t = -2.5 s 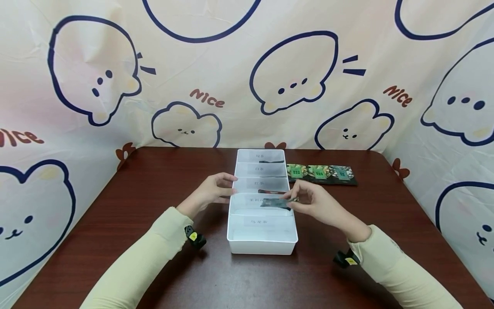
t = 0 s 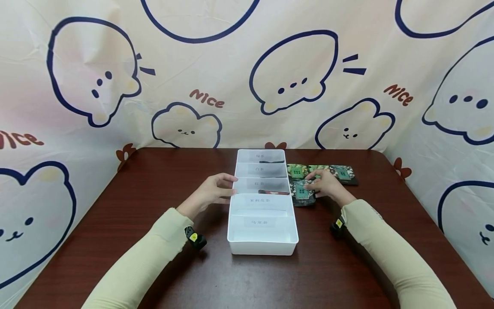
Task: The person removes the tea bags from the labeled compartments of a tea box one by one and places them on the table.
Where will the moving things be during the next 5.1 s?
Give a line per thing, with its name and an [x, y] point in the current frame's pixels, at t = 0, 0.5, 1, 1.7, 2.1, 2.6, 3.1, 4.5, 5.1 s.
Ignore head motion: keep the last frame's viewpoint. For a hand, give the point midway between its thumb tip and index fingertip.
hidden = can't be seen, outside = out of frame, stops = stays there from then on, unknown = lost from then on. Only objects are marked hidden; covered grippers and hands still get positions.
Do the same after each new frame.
reddish-pink tea bag: [276, 193] [276, 193] [276, 193] [276, 193] [276, 193] [276, 193] [276, 193] [276, 191] [284, 183]
right hand: [300, 183] [298, 186] [298, 187] [299, 187] [299, 188] [299, 186] [293, 173] [282, 197] [293, 175]

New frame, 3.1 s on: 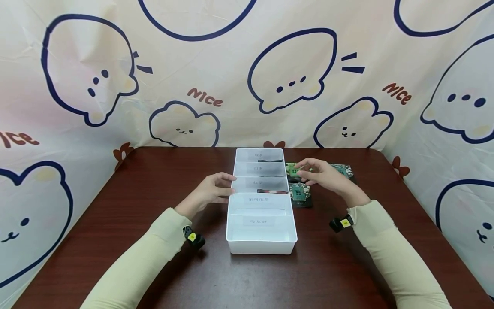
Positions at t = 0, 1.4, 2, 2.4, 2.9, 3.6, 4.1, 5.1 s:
reddish-pink tea bag: [275, 191] [275, 191] [283, 182] [310, 167] [326, 174] [332, 190] [329, 195] [326, 196]
right hand: [291, 172] [281, 196] [291, 174] [313, 152] [328, 162] [329, 178] [324, 185] [322, 185]

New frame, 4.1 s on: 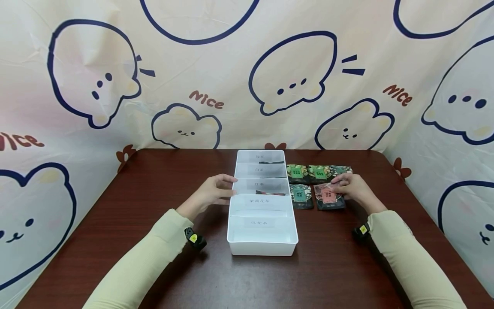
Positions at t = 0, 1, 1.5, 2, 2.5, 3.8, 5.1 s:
right hand: [326, 186] [323, 187] [323, 187] [323, 188] [322, 184] [277, 196] [284, 190]

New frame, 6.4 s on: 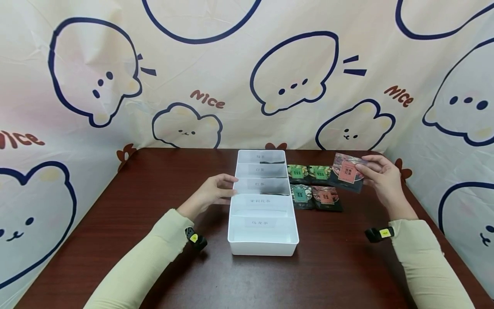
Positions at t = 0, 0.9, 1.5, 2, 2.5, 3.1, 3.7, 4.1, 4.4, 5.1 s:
reddish-pink tea bag: [347, 173] [358, 195] [355, 198] stops
right hand: [355, 161] [356, 183] [352, 189] [349, 190] [349, 191] [348, 190] [348, 190] [350, 177] [334, 164] [281, 189]

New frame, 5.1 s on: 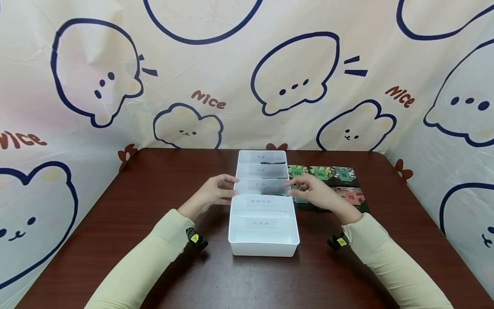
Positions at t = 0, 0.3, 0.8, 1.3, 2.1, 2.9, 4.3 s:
bright red tea bag: hidden hidden [275, 195] [277, 194] [301, 171] [320, 202] [310, 225]
right hand: [282, 189] [276, 198] [278, 200] [280, 200] [305, 162] [321, 190] [305, 213]

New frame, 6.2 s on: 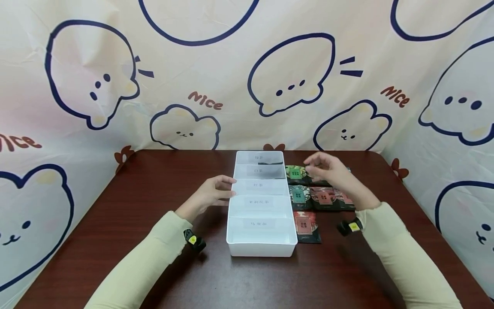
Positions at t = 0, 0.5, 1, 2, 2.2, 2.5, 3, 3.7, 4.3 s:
white and black tea bag: hidden [275, 178] [275, 178] [272, 177] [270, 174] [274, 170] [296, 170] [328, 200] [339, 224]
right hand: [300, 167] [279, 166] [274, 179] [275, 181] [276, 178] [280, 166] [300, 157] [329, 186] [336, 211]

